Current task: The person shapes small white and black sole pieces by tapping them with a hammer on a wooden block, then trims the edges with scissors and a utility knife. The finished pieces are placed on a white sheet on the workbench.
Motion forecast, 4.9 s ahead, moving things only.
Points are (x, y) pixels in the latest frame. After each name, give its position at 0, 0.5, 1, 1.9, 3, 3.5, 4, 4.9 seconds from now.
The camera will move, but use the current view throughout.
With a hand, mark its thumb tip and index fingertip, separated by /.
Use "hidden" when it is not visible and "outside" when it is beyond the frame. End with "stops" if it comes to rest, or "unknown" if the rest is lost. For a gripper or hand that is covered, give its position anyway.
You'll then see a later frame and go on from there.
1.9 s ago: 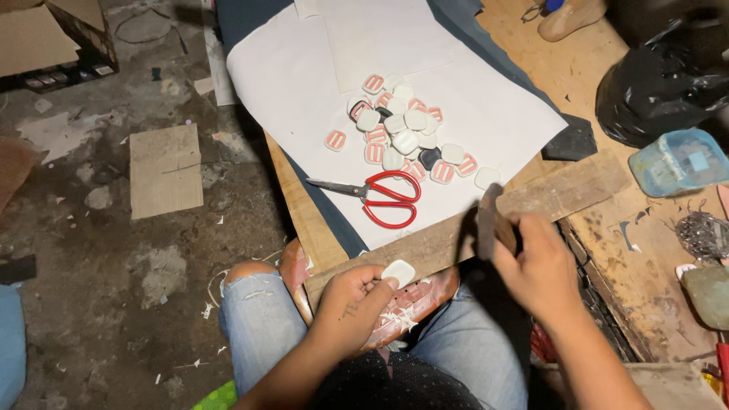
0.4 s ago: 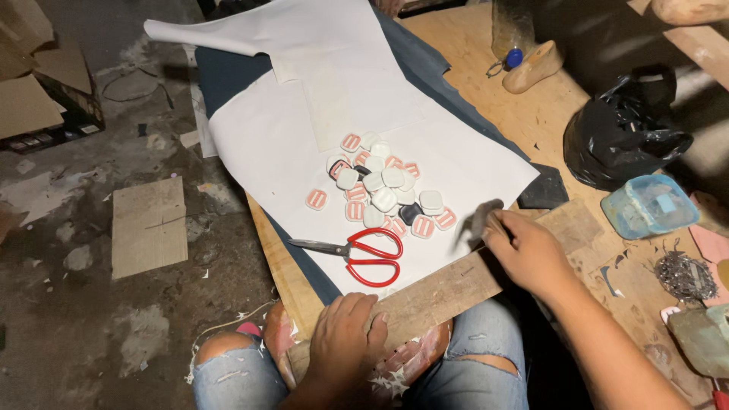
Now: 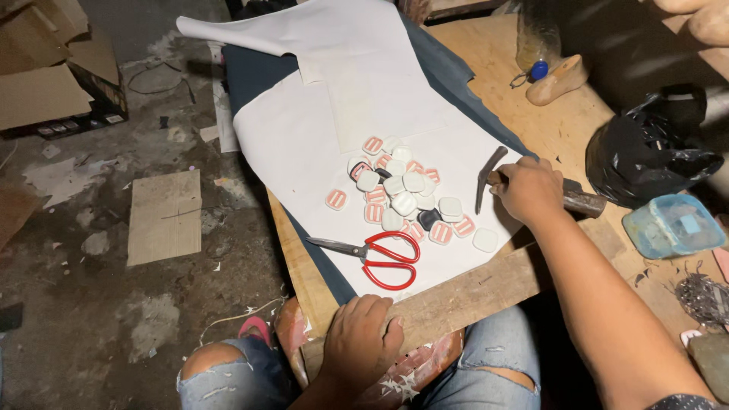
red-handled scissors: (371, 255) (371, 255) (371, 255) (369, 241) (485, 167) stops
black piece with pink striped face: (428, 219) (428, 219) (428, 219) (428, 219) (432, 219) (389, 281) (409, 289) (415, 304)
white piece with pink striped face: hidden hidden (371, 294) hidden (400, 241) stops
left hand: (397, 323)/(389, 304) (398, 322)/(389, 304) (374, 306)/(360, 272) (372, 309)/(375, 285) (385, 240)/(379, 224) (383, 281)/(384, 273) (403, 299)/(403, 287) (407, 303)/(407, 289)
right hand: (494, 187)/(500, 174) (426, 190)/(418, 179) (384, 293)/(380, 283) (401, 254)/(405, 240) (427, 222)/(438, 216) (425, 288)/(431, 266) outside outside

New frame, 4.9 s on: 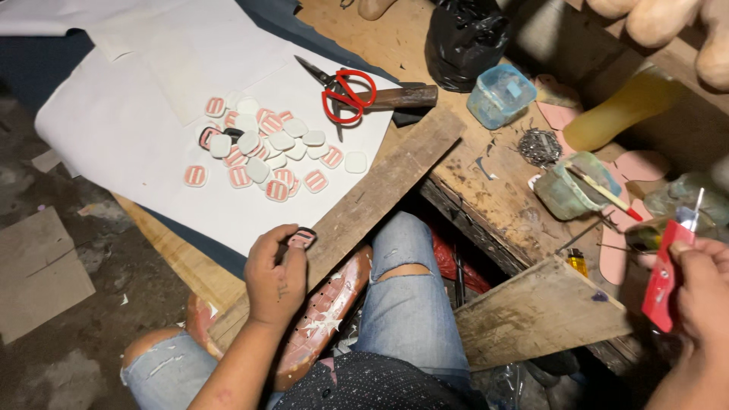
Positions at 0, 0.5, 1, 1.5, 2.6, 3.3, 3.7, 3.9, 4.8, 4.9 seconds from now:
red utility knife: (670, 268) (392, 244) (400, 238) (388, 214) (428, 209) (415, 56) (407, 76) (423, 64) (517, 145) (502, 151)
black square pad: (410, 107) (410, 107) (410, 107) (410, 107) (410, 107) (417, 108) (418, 111) (421, 97) (492, 159) (490, 158)
black piece with pink striped face: (301, 239) (308, 243) (309, 244) (309, 243) (300, 261) (300, 263) (300, 263) (298, 261) (307, 266) (311, 267)
left hand: (297, 242)/(293, 230) (307, 250)/(302, 232) (314, 255)/(307, 233) (313, 261)/(298, 239) (305, 279)/(287, 258) (304, 280)/(284, 257) (305, 279)/(283, 256) (304, 278)/(282, 257) (312, 283)/(292, 258) (316, 285)/(297, 261)
right hand: (679, 238)/(680, 236) (407, 219)/(380, 215) (431, 225)/(404, 221) (400, 219)/(410, 196) (394, 208)/(391, 198) (418, 80)/(421, 68) (418, 89)/(414, 77) (442, 73)/(437, 60) (505, 169)/(530, 156) (494, 171)/(517, 150)

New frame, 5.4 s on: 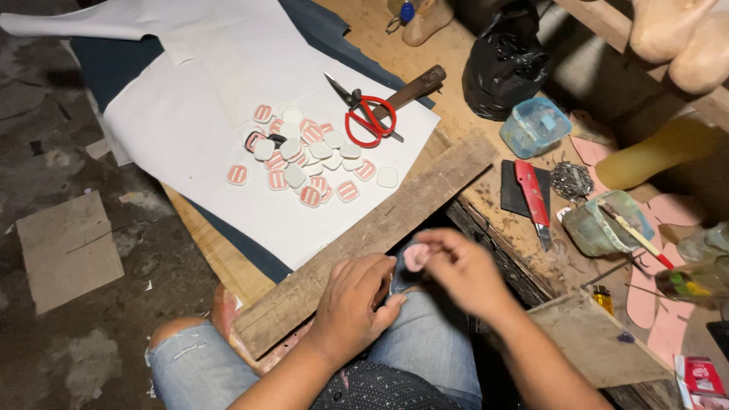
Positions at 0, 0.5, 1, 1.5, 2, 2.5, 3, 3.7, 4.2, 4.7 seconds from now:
narrow wooden plank: (370, 237) (371, 237) (392, 272) (391, 326) (392, 284) (399, 260) hidden hidden hidden hidden
black piece with pink striped face: (416, 257) (519, 181) stops
large plywood sheet: (222, 256) (222, 256) (222, 256) (236, 277) (218, 284) (190, 284) (194, 271) (95, 342) (184, 291) (207, 269)
left hand: (398, 300)/(389, 264) (302, 324)/(279, 273) (230, 291)/(201, 274) (218, 251)/(211, 236) (205, 242)/(204, 217) (260, 238)/(198, 176) (292, 222)/(234, 169) (268, 262)/(208, 203) (247, 281)/(214, 240) (242, 282)/(222, 244)
right hand: (427, 257)/(422, 242) (453, 216)/(457, 177) (435, 288)/(412, 230) (451, 346)/(441, 287) (418, 328)/(430, 273) (458, 322)/(459, 258) (357, 277)/(350, 219) (257, 230)/(248, 187) (386, 253)/(384, 240) (401, 225)/(400, 232)

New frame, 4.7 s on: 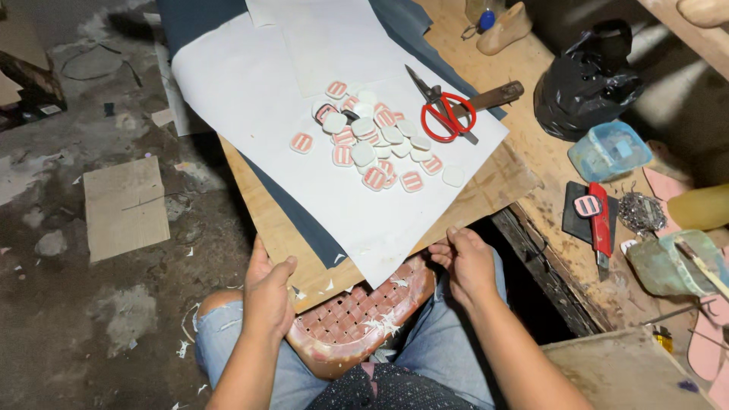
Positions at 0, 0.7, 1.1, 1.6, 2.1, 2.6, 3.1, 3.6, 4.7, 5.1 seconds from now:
wide wooden board: (621, 370) (591, 389) outside (538, 343) (482, 280) (331, 353) (332, 350) (353, 328) (393, 248) (391, 260)
large plywood sheet: (285, 239) (278, 262) stops
dark blue-grey sheet: (312, 233) (312, 233) (312, 233) (312, 233) (312, 233) (312, 233) (312, 233) (308, 242) (327, 209) (332, 199)
left hand: (295, 260)/(280, 220) (336, 298)/(341, 260) (363, 306)/(354, 273) (442, 348)/(421, 271) (189, 295)/(205, 281) (113, 348)/(132, 352) (118, 349)/(139, 352) (147, 311)/(168, 314) (196, 239)/(215, 254) (195, 254)/(215, 264)
right hand: (452, 230)/(449, 236) (634, 342)/(670, 351) (635, 388)/(651, 361) unknown

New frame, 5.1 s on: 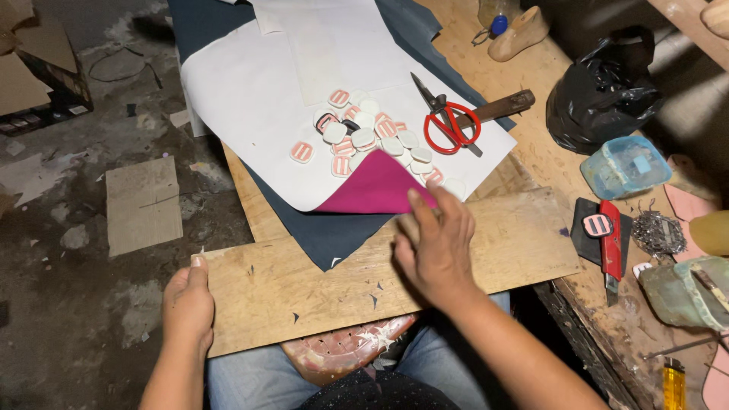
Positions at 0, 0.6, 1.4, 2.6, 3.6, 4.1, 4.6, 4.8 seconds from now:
wide wooden board: (390, 271) (393, 270) (389, 276) (381, 279) (386, 283) (385, 274) (421, 344) (420, 331)
red utility knife: (611, 246) (611, 246) (611, 246) (611, 246) (603, 218) (624, 236) stops
black piece with pink striped face: (598, 224) (598, 224) (598, 224) (598, 224) (591, 225) (575, 229) stops
left hand: (197, 258)/(217, 269) (200, 256)/(219, 267) (314, 264)/(316, 243) (326, 244)/(309, 204) (382, 329)/(385, 255) (230, 283)/(189, 263) (180, 365)/(159, 341) (171, 351)/(139, 332)
right hand: (398, 237)/(411, 196) (425, 204)/(412, 191) (454, 305)/(440, 310) (442, 309)/(435, 323) (576, 226)/(618, 219) (515, 279)/(501, 290) (596, 371)/(569, 354) (590, 370)/(558, 345)

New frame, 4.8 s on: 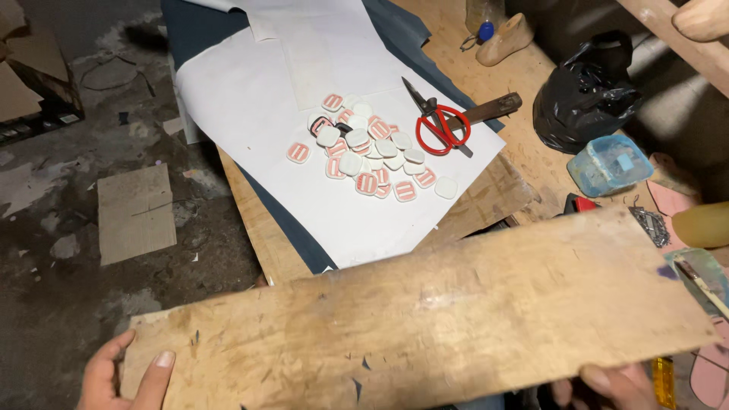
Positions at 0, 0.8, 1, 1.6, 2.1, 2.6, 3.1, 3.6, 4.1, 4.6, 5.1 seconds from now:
wide wooden board: (416, 325) (366, 268) (367, 267) (379, 266) (386, 258) stops
red utility knife: (585, 205) (585, 205) (622, 211) (639, 205) (546, 200) (591, 211) (494, 230) (438, 231) (461, 223) (461, 230) (451, 222)
black square pad: (573, 205) (573, 205) (573, 205) (573, 205) (573, 205) (595, 208) (474, 207) (366, 242) stops
black piece with pink striped face: (564, 226) (564, 226) (564, 226) (564, 226) (564, 226) (564, 226) (388, 226) (366, 243) (367, 240) (366, 244) (364, 229)
left hand: (167, 354)/(135, 335) (212, 281)/(185, 273) (215, 282)/(181, 272) (223, 293)/(210, 288) (383, 314)/(376, 240) (414, 278)/(415, 242) (391, 239)/(383, 221) (366, 259)/(357, 238) (368, 251)/(365, 234) (378, 278)/(362, 230) (354, 308)/(358, 245)
right hand: (581, 359)/(550, 337) (518, 287)/(513, 293) (578, 225)/(609, 217) (592, 215)/(612, 210) (511, 223)/(523, 213) (578, 229)/(603, 229) (485, 257)/(497, 246) (433, 250)/(439, 231) (456, 234)/(478, 214) (455, 242)/(442, 239) (450, 231)/(434, 229)

